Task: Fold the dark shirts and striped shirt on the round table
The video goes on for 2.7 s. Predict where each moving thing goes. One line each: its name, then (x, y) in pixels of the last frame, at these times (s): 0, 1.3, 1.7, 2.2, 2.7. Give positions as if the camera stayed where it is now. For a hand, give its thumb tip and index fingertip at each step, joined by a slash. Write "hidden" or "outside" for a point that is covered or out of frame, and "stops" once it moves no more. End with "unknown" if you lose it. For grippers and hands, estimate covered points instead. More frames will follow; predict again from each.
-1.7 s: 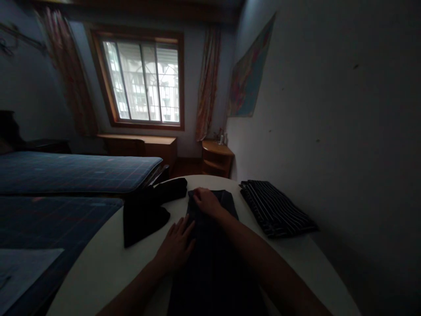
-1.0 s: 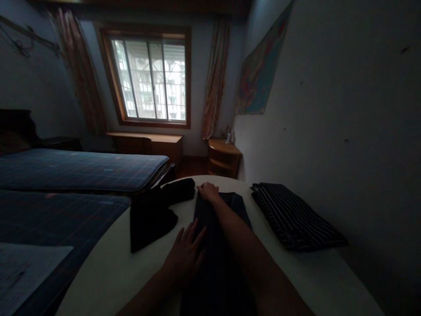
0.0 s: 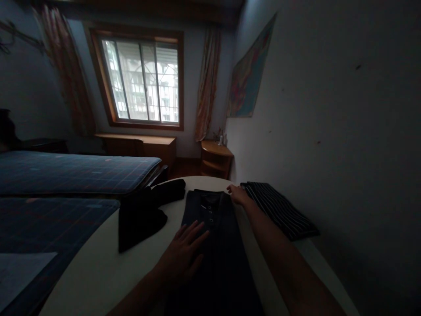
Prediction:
navy polo shirt: (214, 255) (217, 252) (214, 258) (210, 263) (212, 253)
left hand: (199, 257)/(209, 234) (212, 281)/(221, 250) (201, 259)/(213, 244) (184, 242)/(193, 228) (184, 244)/(193, 227)
right hand: (231, 194)/(227, 189) (220, 193)/(223, 187) (211, 208)/(220, 200) (200, 225)/(208, 212) (208, 208)/(213, 200)

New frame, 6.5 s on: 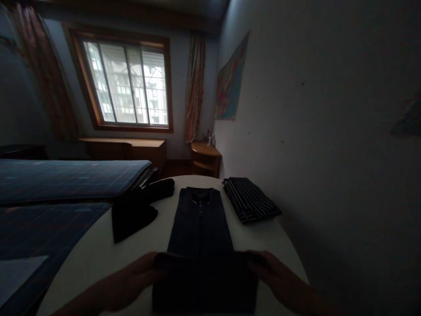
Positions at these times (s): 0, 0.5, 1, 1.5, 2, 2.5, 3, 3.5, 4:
navy polo shirt: (203, 249) (202, 232) (202, 231) (201, 230) (200, 248) (199, 260) stops
left hand: (168, 267)/(178, 264) (185, 202)/(187, 205) (186, 207)/(182, 199) (175, 255)/(172, 243) (162, 307)/(167, 282) (155, 290)/(162, 287) (183, 258)/(188, 238) (177, 265)/(193, 262) (184, 245)/(192, 244)
right hand: (248, 261)/(238, 255) (223, 202)/(218, 205) (222, 213)/(222, 199) (226, 279)/(213, 265) (224, 299)/(225, 302) outside (215, 258)/(213, 240) (218, 265)/(210, 250) (210, 244)/(204, 243)

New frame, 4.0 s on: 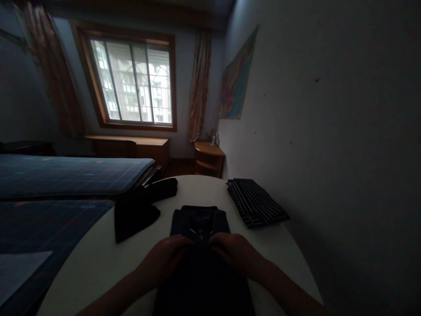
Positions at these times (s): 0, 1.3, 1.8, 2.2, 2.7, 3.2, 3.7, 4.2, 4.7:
navy polo shirt: (202, 263) (201, 252) (201, 254) (202, 253) (200, 253) (200, 250) (200, 252) stops
left hand: (186, 249)/(195, 248) (176, 214)/(172, 206) (174, 224)/(175, 217) (189, 236)/(192, 221) (188, 244)/(193, 227) (185, 239)/(191, 224) (176, 227)/(175, 214) (176, 222)/(176, 207) (183, 215)/(180, 203)
right hand: (214, 249)/(207, 247) (223, 208)/(225, 199) (225, 224)/(223, 214) (209, 232)/(208, 215) (197, 285)/(189, 245) (190, 315)/(170, 303) (205, 259)/(199, 235) (218, 224)/(222, 209) (215, 215)/(219, 211)

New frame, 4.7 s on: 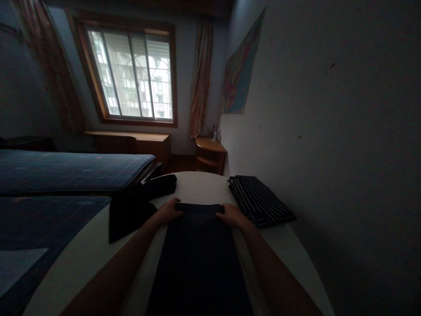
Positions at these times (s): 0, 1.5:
navy polo shirt: (200, 255) (199, 244)
left hand: (181, 213)/(179, 201) (174, 208)/(179, 202)
right hand: (215, 214)/(219, 210) (225, 207)/(218, 197)

